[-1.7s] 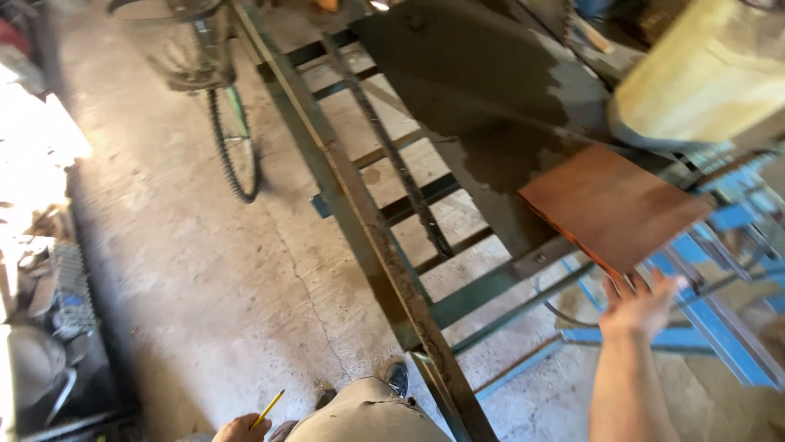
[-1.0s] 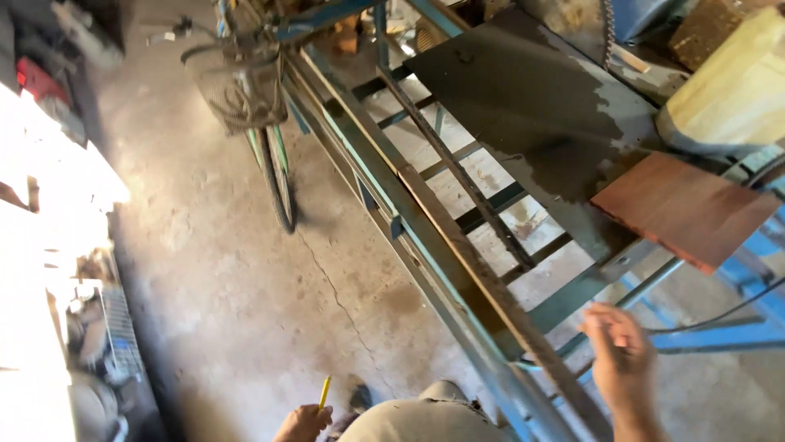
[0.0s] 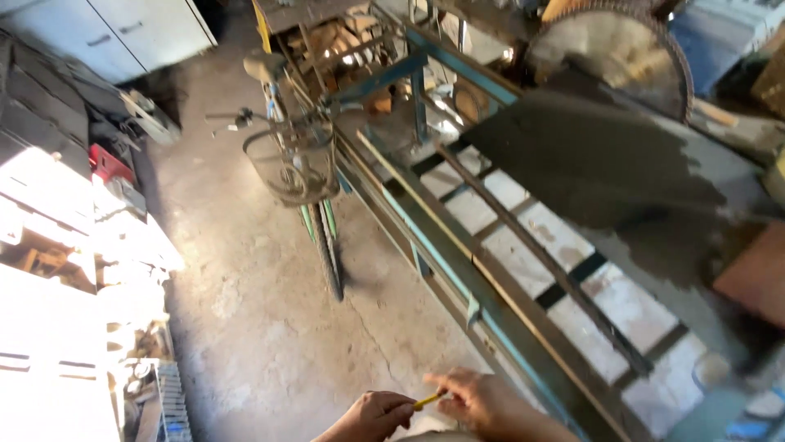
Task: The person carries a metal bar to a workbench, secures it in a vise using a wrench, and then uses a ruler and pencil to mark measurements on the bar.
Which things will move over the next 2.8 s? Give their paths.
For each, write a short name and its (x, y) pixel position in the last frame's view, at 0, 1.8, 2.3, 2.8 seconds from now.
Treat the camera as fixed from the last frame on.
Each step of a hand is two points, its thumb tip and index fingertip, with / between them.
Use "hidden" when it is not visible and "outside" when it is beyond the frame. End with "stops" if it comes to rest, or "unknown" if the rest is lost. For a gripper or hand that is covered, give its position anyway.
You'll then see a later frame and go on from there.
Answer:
right hand: (442, 401)/(431, 377) (391, 269)/(398, 259) (494, 313)/(508, 296) (569, 364)/(599, 355)

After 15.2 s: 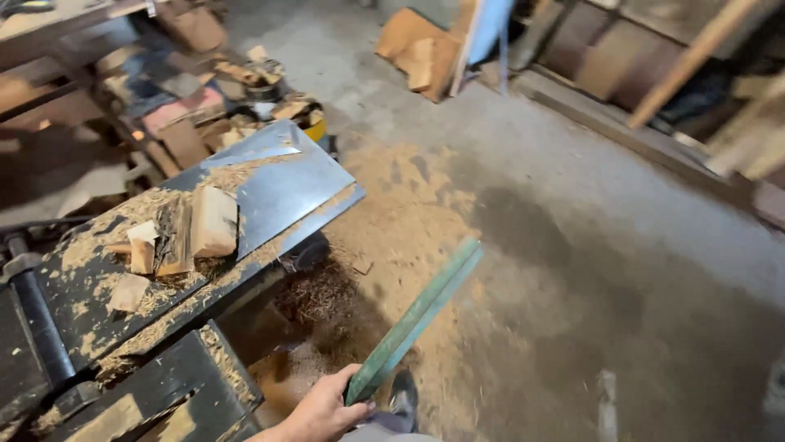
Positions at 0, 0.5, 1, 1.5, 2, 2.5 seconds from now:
green square metal tube: (402, 334) (395, 200) (365, 175) (340, 203) (350, 225) (336, 210)
long flat steel ruler: hidden hidden hidden (368, 142) (323, 158) (324, 154)
left hand: (374, 404)/(374, 382) (396, 244)/(388, 238) (397, 204)/(382, 205) (368, 229)/(351, 227) (391, 230)/(378, 244) (380, 207)/(370, 223)

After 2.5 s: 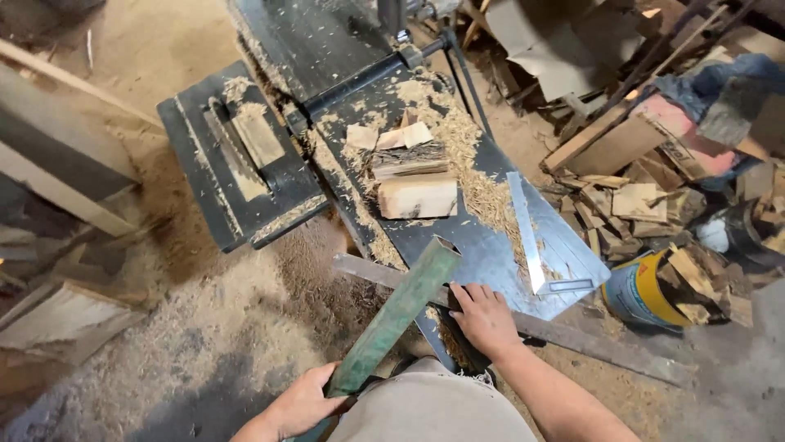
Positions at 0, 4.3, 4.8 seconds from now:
left hand: (360, 394)/(362, 371) outside outside

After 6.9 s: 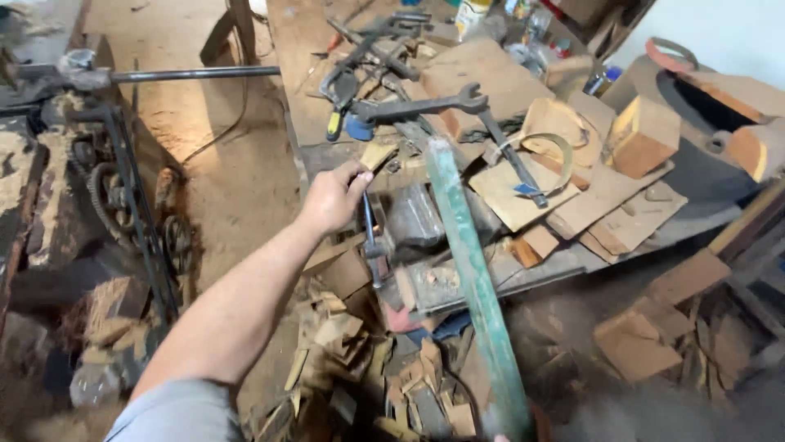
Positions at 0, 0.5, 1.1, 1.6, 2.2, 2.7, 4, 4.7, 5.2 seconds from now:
green square metal tube: (478, 292) (481, 297) (486, 295) (486, 285) (477, 285) (478, 271) (461, 272) stops
steel vise handle: (369, 221) (373, 245) (371, 260) (375, 265) (364, 245) (371, 261) (374, 257) (369, 261) (367, 256)
left hand: (366, 171)/(362, 174) (357, 182)/(361, 197) (365, 290)/(382, 307) (399, 296)/(384, 304) (354, 232)/(359, 244) (385, 315)/(397, 334) (392, 287)/(408, 303) (390, 315)/(391, 326) (365, 291)/(365, 293)
right hand: (493, 430)/(510, 394) (500, 439)/(531, 402) (507, 425)/(535, 392) (514, 432)/(541, 385) (513, 430)/(541, 374) (513, 412)/(527, 356) (492, 396)/(502, 334) stops

